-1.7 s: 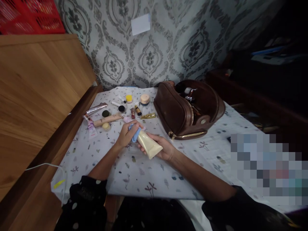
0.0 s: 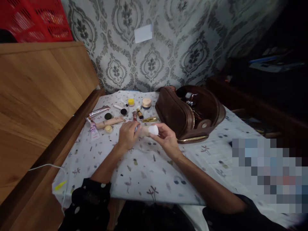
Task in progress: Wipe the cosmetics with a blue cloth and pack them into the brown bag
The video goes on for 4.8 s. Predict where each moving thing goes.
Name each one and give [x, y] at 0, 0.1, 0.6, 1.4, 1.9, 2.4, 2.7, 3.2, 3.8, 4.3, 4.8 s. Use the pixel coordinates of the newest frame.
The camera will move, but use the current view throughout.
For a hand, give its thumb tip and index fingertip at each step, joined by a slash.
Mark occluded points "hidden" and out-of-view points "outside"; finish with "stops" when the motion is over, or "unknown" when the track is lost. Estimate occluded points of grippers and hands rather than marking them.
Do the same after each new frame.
blue cloth: [136, 130] [131, 127] [133, 132] [147, 127] [172, 135] [199, 144] [198, 145] hidden hidden hidden hidden
beige tube with white cap: [148, 130] [147, 129] [142, 131] [157, 134] [243, 95] [221, 108] [217, 106] [210, 119] stops
left hand: [141, 126]/[141, 127] [133, 121]/[135, 124] [131, 118]/[132, 124] [153, 120]/[149, 128] [203, 122]/[207, 114] [194, 149]/[215, 140] [195, 149]/[214, 140] [195, 149]/[213, 141] [195, 150]/[212, 142] [193, 149]/[213, 141] [196, 140]/[211, 130]
right hand: [149, 135]/[152, 127] [152, 131]/[156, 126] [146, 139]/[147, 131] [160, 138]/[161, 136] [262, 93]/[272, 83] [217, 100]/[229, 101] [208, 98]/[234, 95] [204, 114]/[221, 113] [212, 117]/[215, 119] [212, 116]/[211, 116] [224, 115]/[214, 118]

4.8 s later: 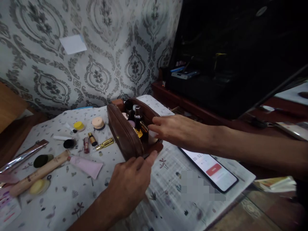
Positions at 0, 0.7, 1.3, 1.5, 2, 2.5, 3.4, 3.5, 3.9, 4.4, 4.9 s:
blue cloth: hidden hidden hidden hidden hidden [83, 173] [85, 163] [83, 164] [81, 152] [78, 136] [87, 173]
small jar with yellow lid: [79, 126] [79, 126] [79, 126] [79, 126] [79, 126] [79, 126] [79, 126] [79, 126] [79, 126] [79, 125] [94, 155]
shiny gold cosmetic tube: [105, 144] [105, 144] [105, 144] [105, 144] [100, 146] [94, 154] [95, 149] [97, 148] [97, 145] stops
pale pink squeeze tube: [87, 166] [87, 166] [76, 157] [73, 154] [71, 151] [75, 154] stops
left hand: [145, 168]/[154, 152] [125, 170]/[131, 155] [91, 175]/[94, 172] [85, 170]/[89, 169] [69, 169]/[77, 162] [80, 160]/[83, 152] [89, 146]/[90, 147] [89, 146]/[91, 145] [84, 139]/[87, 138] [80, 126]/[80, 122] [94, 155]/[94, 147]

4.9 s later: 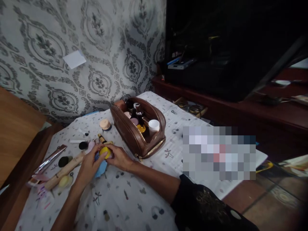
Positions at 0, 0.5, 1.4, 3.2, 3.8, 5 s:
blue cloth: [101, 167] [106, 175] [103, 180] hidden hidden hidden
small jar with yellow lid: [105, 153] [112, 163] [110, 161] [108, 170] [143, 108] hidden
left hand: [104, 152]/[104, 146] [105, 159]/[111, 158] [105, 168]/[104, 156] unknown
right hand: [105, 159]/[101, 147] [107, 175]/[102, 164] [107, 156]/[107, 167] [100, 177]/[105, 169] [135, 115]/[136, 104] unknown

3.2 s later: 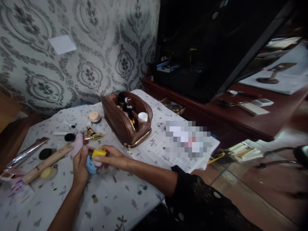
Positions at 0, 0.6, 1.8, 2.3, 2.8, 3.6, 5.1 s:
blue cloth: hidden hidden hidden hidden hidden [98, 152] [104, 166]
small jar with yellow lid: [99, 157] [135, 97] hidden [134, 123] [135, 125] [135, 127] [135, 127]
shiny gold cosmetic tube: [95, 136] [95, 136] [95, 136] [95, 136] [95, 136] [97, 136] [102, 149]
right hand: [93, 159]/[96, 155] [130, 101]/[131, 93] unknown

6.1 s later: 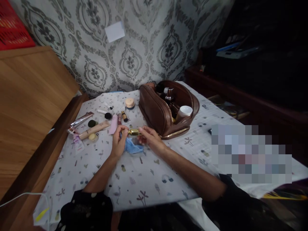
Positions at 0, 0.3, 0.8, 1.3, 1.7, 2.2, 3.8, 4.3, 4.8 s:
blue cloth: [132, 146] [131, 146] [121, 133] [130, 146] [130, 148] [133, 149] [143, 159] [144, 158] [145, 157]
shiny gold cosmetic tube: [134, 132] [132, 135] [135, 134] [133, 138] [129, 137] [130, 136] [171, 98] hidden hidden
left hand: [127, 128]/[128, 131] [126, 128]/[127, 134] [107, 122]/[117, 126] [124, 128]/[123, 138] [123, 128]/[128, 135] [131, 131]/[133, 136] [144, 143]/[145, 152] stops
right hand: [138, 128]/[139, 133] [134, 132]/[136, 137] [134, 131]/[136, 138] [134, 131]/[137, 145] [130, 141]/[131, 140] [132, 143]/[129, 135] [178, 105]/[174, 105] unknown

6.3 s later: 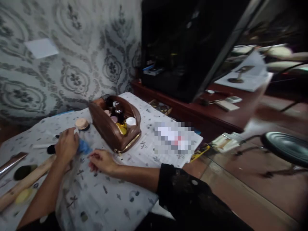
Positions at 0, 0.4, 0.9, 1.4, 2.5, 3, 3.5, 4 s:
blue cloth: [84, 148] [86, 147] [84, 168] [74, 176] [70, 171] [69, 173] [69, 174] [74, 174]
small dark bottle with gold cap: hidden hidden hidden [85, 163] [94, 153] [92, 154] [91, 155] [88, 152]
left hand: [78, 134]/[78, 130] [84, 132]/[83, 132] [72, 149]/[72, 152] [53, 157]/[64, 163] [68, 159]/[75, 165] [65, 159]/[74, 162] [68, 158]/[73, 160] [81, 164]/[86, 154]
right hand: [88, 158]/[87, 158] [87, 157]/[89, 154] [84, 171]/[83, 164] [85, 166]/[86, 162] [83, 162]/[87, 155] [81, 166]/[85, 162] [79, 168]/[84, 164] [80, 164]/[85, 164]

